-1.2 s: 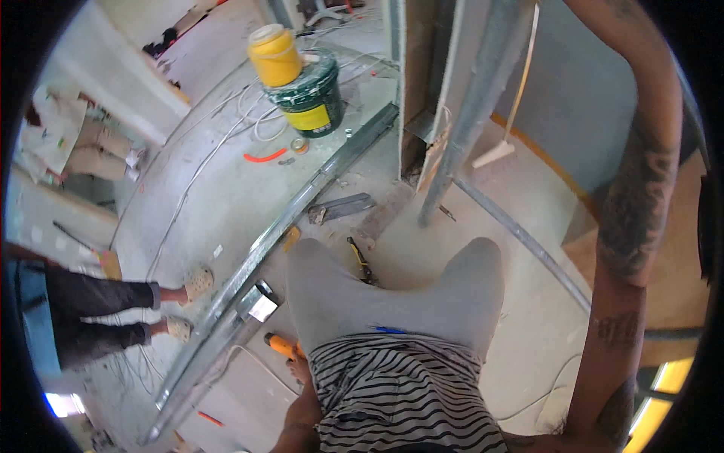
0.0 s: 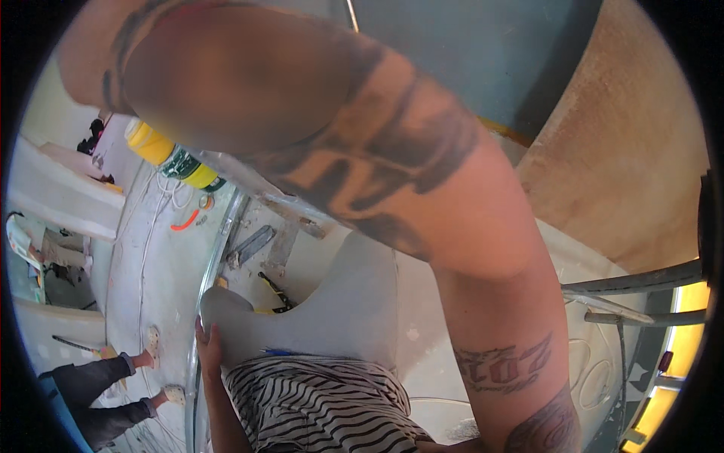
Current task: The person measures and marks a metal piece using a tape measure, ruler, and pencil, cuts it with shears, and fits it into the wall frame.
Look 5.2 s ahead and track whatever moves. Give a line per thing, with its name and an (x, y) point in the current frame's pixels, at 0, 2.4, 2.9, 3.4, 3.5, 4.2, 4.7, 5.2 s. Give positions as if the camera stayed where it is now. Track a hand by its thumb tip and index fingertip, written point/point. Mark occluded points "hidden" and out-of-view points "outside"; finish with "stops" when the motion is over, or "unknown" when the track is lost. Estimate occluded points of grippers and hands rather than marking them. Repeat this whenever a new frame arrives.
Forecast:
left hand: (213, 321)/(205, 317) (277, 302)/(275, 292) (215, 322)/(195, 321) (249, 372)/(224, 360) (270, 374)/(245, 362) (299, 295)/(294, 283) (301, 286)/(295, 272) (314, 288)/(310, 275)

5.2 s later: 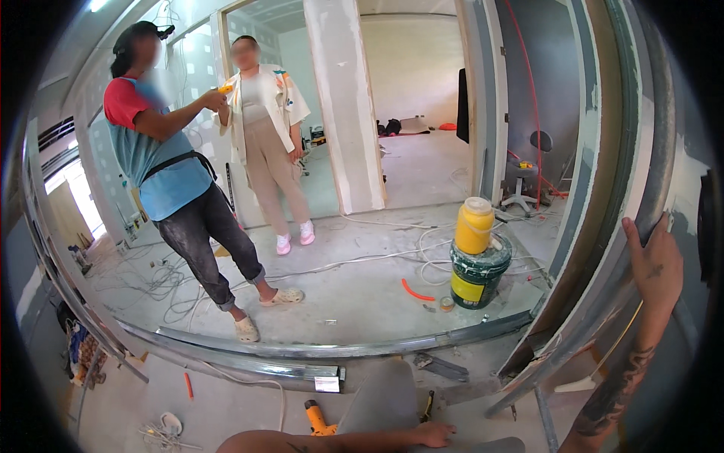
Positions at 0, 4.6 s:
left hand: (447, 437)/(452, 427) (324, 355)/(325, 364)

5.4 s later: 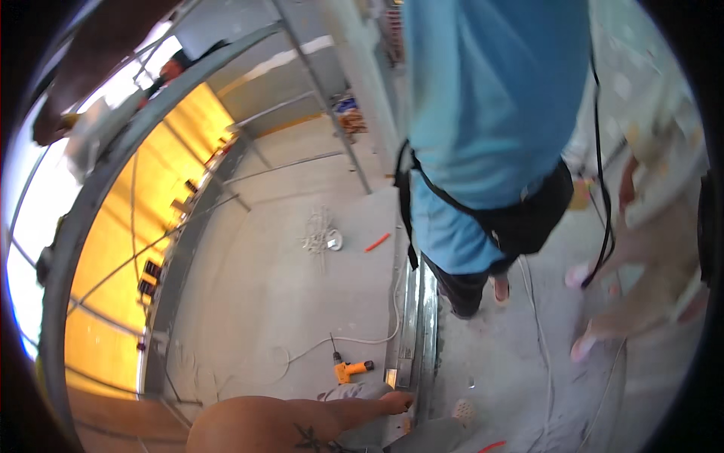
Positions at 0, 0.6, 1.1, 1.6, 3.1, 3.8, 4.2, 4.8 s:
left hand: (410, 406)/(411, 402) (322, 412)/(321, 406) unknown
right hand: (435, 442)/(438, 441) (488, 336)/(485, 342) (356, 377)/(365, 395) (458, 385)/(457, 381) (369, 398)/(349, 375) unknown

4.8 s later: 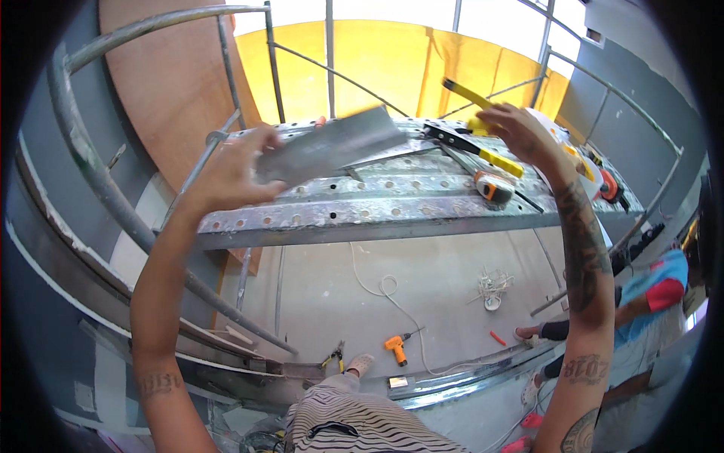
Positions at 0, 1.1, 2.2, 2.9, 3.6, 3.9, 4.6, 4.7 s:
short metal channel piece: (330, 147) (333, 168) (350, 181) stops
orange and silver tape measure: (493, 187) (493, 187) (489, 181) (348, 374) (431, 440) outside (388, 380) (365, 378)
yellow pencil: (210, 210) (210, 210) hidden (315, 379) (327, 450) (333, 448) (241, 418) (228, 413)
yellow-handled tin snips: (477, 108) (502, 158) stops
left hand: (273, 183)/(272, 138) (305, 132)/(308, 126) (194, 196)/(198, 192) (337, 378)/(332, 366) (335, 449)/(329, 441) (345, 446)/(341, 437) (245, 413)/(242, 402) (188, 397)/(180, 384)
right hand: (490, 128)/(479, 111) (375, 190)/(359, 142) (480, 185)/(489, 164) (344, 387)/(331, 357) (411, 435)/(409, 433) (397, 446)/(397, 448) (369, 378)/(379, 378) (345, 361)/(358, 362)

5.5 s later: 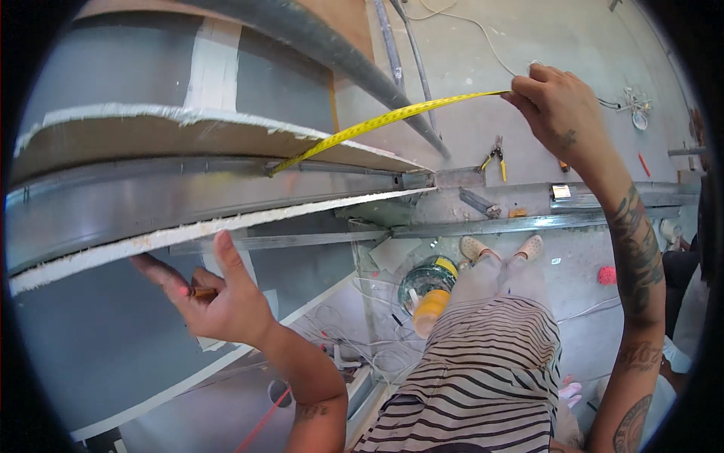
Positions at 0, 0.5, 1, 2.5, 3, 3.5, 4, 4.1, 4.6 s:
orange and silver tape measure: (541, 108) (543, 88) (543, 90) (576, 221) (584, 279) (673, 222) hidden hidden hidden
yellow pencil: (201, 292) (391, 174) (359, 150) (439, 225) (452, 167) outside hidden hidden hidden
left hand: (210, 232)/(148, 245) (396, 163)/(379, 139) (361, 139)/(332, 136) (433, 198)/(433, 176) (453, 145)/(446, 135) (573, 152)/(561, 122) unknown
right hand: (510, 92)/(528, 96) (504, 76)/(538, 86) (505, 81)/(533, 88) (562, 215)/(565, 225) (578, 278)/(576, 257) (670, 260)/(668, 219) unknown

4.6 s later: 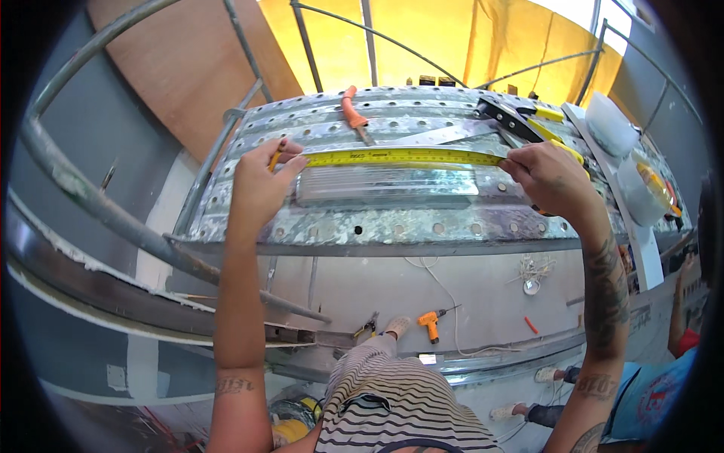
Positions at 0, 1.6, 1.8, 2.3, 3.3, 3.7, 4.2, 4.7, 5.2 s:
short metal channel piece: (387, 181) (387, 181) (387, 181) (387, 181) (387, 181) (387, 181) (387, 181) (361, 182) (361, 167)
orange and silver tape measure: (543, 195) (547, 189) (548, 189) (548, 188) (486, 93) (403, 123) (390, 111) stops
yellow pencil: (276, 156) (370, 180) (371, 182) (373, 181) (238, 164) (217, 196) (308, 169) (284, 171) hidden
steel try square ruler: (439, 136) (439, 136) (439, 136) (439, 136) (439, 136) (439, 136) (439, 136) (426, 126) hidden
left hand: (303, 157)/(298, 150) (368, 182)/(378, 173) (367, 184)/(377, 176) (369, 184)/(377, 175) (213, 180)/(220, 165) (189, 186)/(213, 179) (334, 180)/(342, 137) (299, 204)/(316, 148) (319, 61)/(323, 44)
right hand: (509, 163)/(523, 173) (521, 179)/(531, 177) (522, 180)/(532, 177) (523, 180)/(531, 176) (429, 87)/(440, 66) (357, 103)/(361, 92) (517, 154)/(530, 149) (514, 142)/(529, 129) outside

